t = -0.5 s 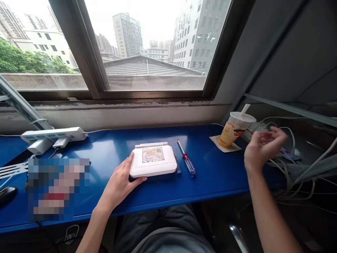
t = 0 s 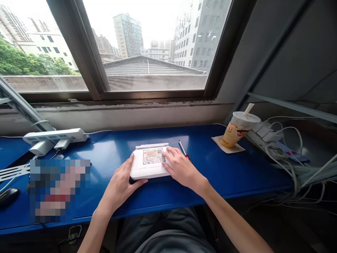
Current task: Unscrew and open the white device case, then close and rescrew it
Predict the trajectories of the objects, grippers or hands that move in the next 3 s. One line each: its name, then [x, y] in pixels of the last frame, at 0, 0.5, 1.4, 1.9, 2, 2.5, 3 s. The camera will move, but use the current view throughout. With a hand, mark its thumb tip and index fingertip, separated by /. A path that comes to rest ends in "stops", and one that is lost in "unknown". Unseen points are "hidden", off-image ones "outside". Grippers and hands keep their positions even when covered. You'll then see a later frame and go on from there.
white router case: [151, 162] [151, 162] [140, 156] [136, 149] [146, 150] [150, 159] [149, 161]
left hand: [144, 177]/[133, 152] [143, 175]/[134, 151] [148, 164]/[135, 153] [144, 162]/[129, 146] [149, 165]/[139, 147] [152, 170]/[162, 156] [155, 173]/[162, 159]
right hand: [162, 163]/[158, 155] [161, 177]/[157, 155] [154, 179]/[151, 156] [177, 162]/[175, 155] [174, 165]/[172, 154] [181, 164]/[180, 157] [177, 170]/[173, 163]

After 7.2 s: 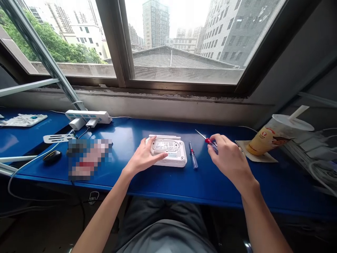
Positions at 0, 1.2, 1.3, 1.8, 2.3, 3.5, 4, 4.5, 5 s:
large screwdriver with red and clear handle: [209, 142] [199, 151] [196, 151] [194, 159] [194, 162] [193, 156] stops
left hand: [166, 153]/[155, 136] [164, 162]/[155, 131] [164, 160]/[155, 131] [163, 156]/[151, 129] [162, 154]/[152, 131] stops
right hand: [210, 144]/[208, 141] [197, 151]/[198, 138] [196, 152]/[195, 141] [196, 163]/[192, 154] [195, 168]/[192, 159] [199, 159]/[192, 150] [201, 157]/[194, 148] [199, 156]/[191, 148] [194, 161]/[192, 147]

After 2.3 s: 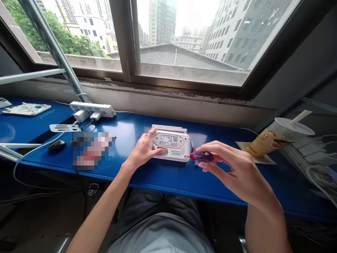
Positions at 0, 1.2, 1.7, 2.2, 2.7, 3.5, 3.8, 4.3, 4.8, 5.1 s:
large screwdriver with red and clear handle: [198, 156] [198, 150] [198, 150] [198, 150] [198, 151] [197, 149] [197, 150] [197, 149] stops
right hand: [200, 162]/[197, 153] [204, 154]/[197, 145] [207, 151]/[200, 142] [205, 150]/[197, 142] [199, 155]/[198, 141] [205, 150]/[195, 144] [197, 156]/[195, 148] [197, 152]/[195, 142] [195, 150]/[196, 141] [205, 148]/[196, 141]

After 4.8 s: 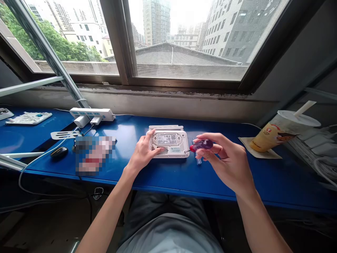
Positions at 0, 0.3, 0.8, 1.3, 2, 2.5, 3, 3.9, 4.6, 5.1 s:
right hand: [195, 150]/[196, 141] [206, 148]/[197, 141] [198, 149]/[196, 139] [211, 146]/[207, 137] [192, 152]/[204, 146] [193, 155]/[198, 145] [195, 153]/[201, 142] [202, 151]/[201, 138] [201, 152]/[195, 140] [205, 150]/[196, 144]

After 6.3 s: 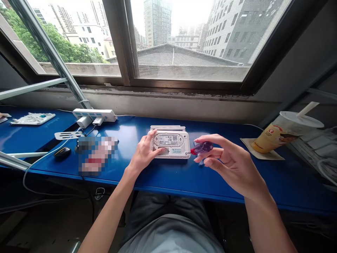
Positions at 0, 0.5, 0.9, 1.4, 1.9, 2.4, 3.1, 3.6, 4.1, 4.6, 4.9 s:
large screwdriver with red and clear handle: [197, 150] [200, 150] [204, 149] [215, 145] [216, 143] [232, 138] [205, 151] stops
smartphone with timer screen: [98, 155] [98, 155] [98, 155] [98, 155] [98, 155] [98, 155] [98, 155] [98, 155] [98, 155] [103, 151] [102, 163]
left hand: [165, 147]/[157, 129] [165, 147]/[156, 129] [165, 148]/[156, 129] [163, 145]/[156, 130] [181, 154]/[179, 145] [189, 153]/[194, 152] [200, 174]/[197, 165] [163, 190]/[162, 167] [116, 182]/[108, 163] [108, 156]/[86, 147] [108, 167]/[94, 168]
right hand: [201, 158]/[196, 143] [205, 153]/[199, 144] [213, 151]/[209, 141] [230, 141]/[227, 132] [238, 141]/[232, 130] [242, 145]/[248, 134] [211, 167]/[206, 160] [210, 165]/[207, 157] [211, 164]/[207, 157] [212, 163]/[209, 156] [213, 165]/[212, 158]

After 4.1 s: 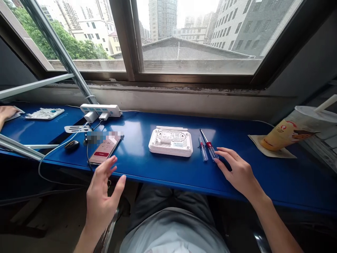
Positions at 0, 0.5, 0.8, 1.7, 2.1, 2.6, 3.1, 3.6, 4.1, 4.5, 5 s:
smartphone with timer screen: [105, 149] [110, 144] [108, 156] [265, 168] [245, 156] [241, 157] [241, 155] [242, 155] stops
left hand: [122, 173]/[114, 156] [114, 149]/[94, 141] [115, 160]/[102, 160] [280, 195]/[244, 161] [187, 151]/[182, 137] [166, 152]/[160, 132] [167, 151]/[158, 130] [167, 151]/[158, 129] [166, 147]/[157, 129] [165, 146]/[158, 130] [168, 139]/[155, 129]
right hand: [217, 159]/[213, 153] [218, 159]/[215, 152] [219, 160]/[218, 154] [278, 172]/[253, 151] [248, 143]/[241, 140] [236, 148]/[246, 135] [227, 156]/[236, 136] [209, 147]/[211, 133] [189, 154]/[187, 140] [192, 155]/[187, 142] [204, 149]/[201, 141]

